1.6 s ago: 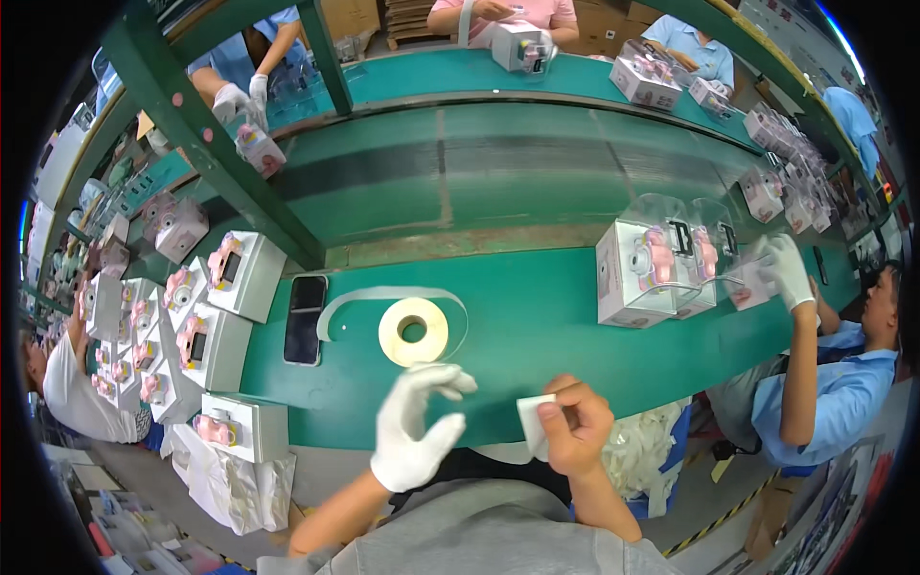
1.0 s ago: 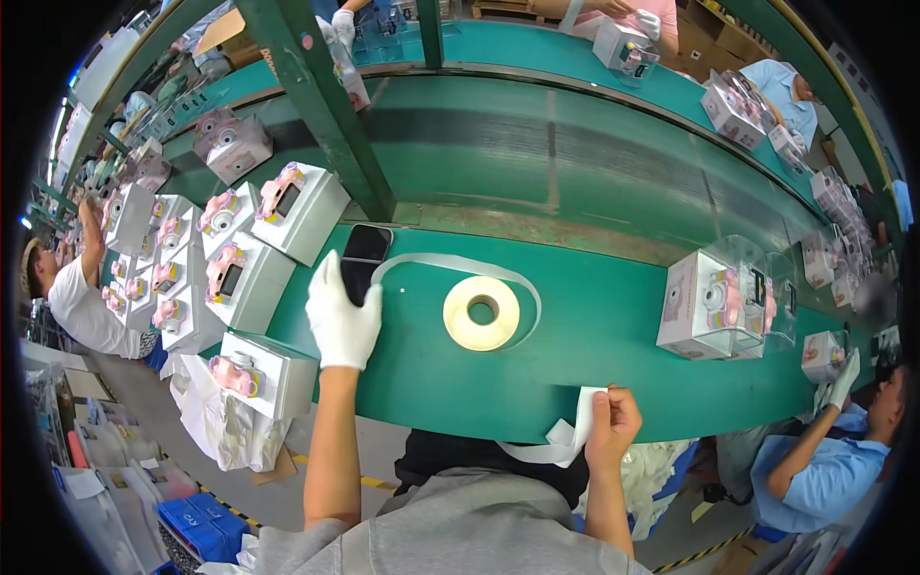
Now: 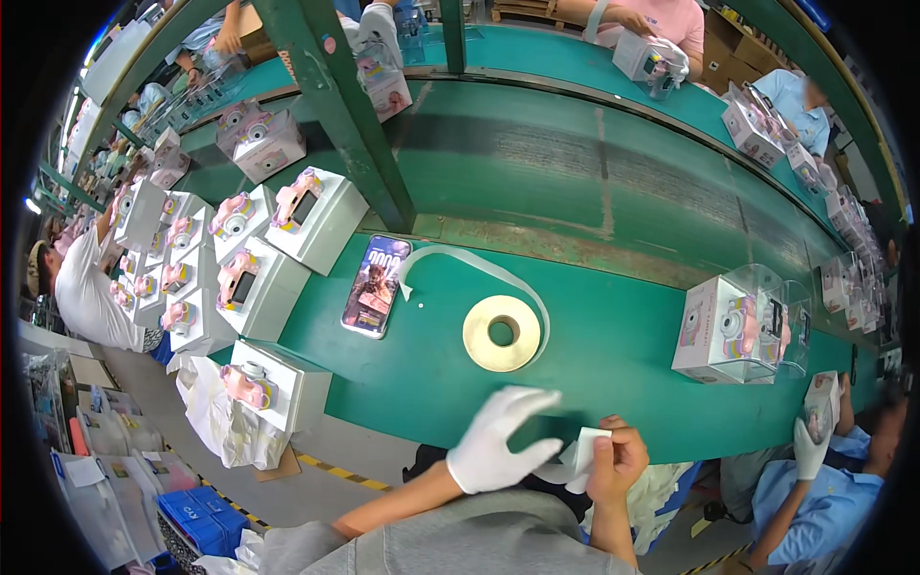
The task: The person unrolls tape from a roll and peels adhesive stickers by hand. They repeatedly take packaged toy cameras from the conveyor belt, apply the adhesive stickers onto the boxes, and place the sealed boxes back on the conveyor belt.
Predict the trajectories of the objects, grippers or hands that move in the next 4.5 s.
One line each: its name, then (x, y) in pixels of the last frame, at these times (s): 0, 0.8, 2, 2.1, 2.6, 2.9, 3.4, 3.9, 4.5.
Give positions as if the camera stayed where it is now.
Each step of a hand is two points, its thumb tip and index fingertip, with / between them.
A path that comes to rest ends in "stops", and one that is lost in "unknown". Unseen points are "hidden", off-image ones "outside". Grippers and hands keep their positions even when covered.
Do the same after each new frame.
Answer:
white sticker backing strip: (584, 457) (593, 473) (599, 425) (599, 423) (615, 405) (617, 404) (625, 431) (608, 422) (602, 414)
boxed pink toy camera with clear cover: (384, 86) (384, 86) (430, 61) (423, 63) (428, 69) (486, 90) (622, 287) (678, 331) (638, 303)
left hand: (544, 437)/(547, 398) (584, 479)/(583, 471) (451, 121)/(439, 87) (442, 115)/(431, 80) (452, 94)/(442, 90) (514, 137)/(502, 125) (613, 336)/(607, 328) (586, 361)/(624, 303) (592, 359)/(630, 318)
right hand: (597, 433)/(602, 440) (595, 468)/(608, 472) (617, 402)/(618, 404) (616, 403)/(616, 404) (628, 398)/(625, 403) (635, 387)/(633, 393) (665, 397)/(658, 385) (637, 371)/(638, 372) (614, 369)/(625, 374)

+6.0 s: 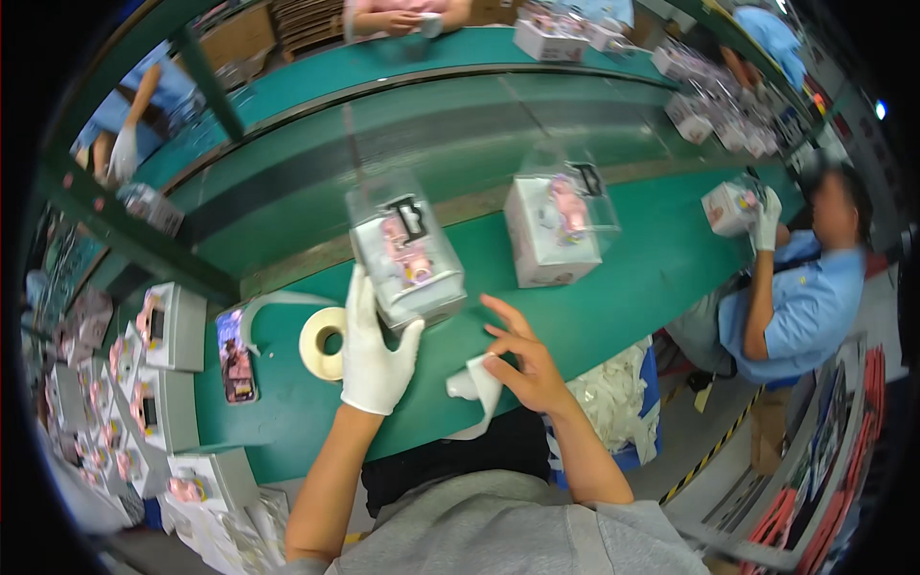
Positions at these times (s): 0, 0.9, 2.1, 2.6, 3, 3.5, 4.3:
white sticker backing strip: (482, 388) (612, 304) (449, 324) (451, 316) stops
boxed pink toy camera with clear cover: (405, 254) (591, 207) stops
boxed pink toy camera with clear cover: (558, 221) (644, 192) (640, 182) stops
left hand: (416, 324)/(369, 272) (577, 269)/(562, 220) (427, 293)/(429, 290) (430, 296)/(428, 288) (441, 300)/(435, 295) (437, 296)/(433, 289) (445, 312)/(442, 296)
right hand: (485, 362)/(486, 362) (629, 278)/(628, 282) (431, 285)/(435, 286) (431, 286)/(443, 285) (437, 286)/(454, 290) (444, 287)/(440, 281) (443, 292)/(449, 288)

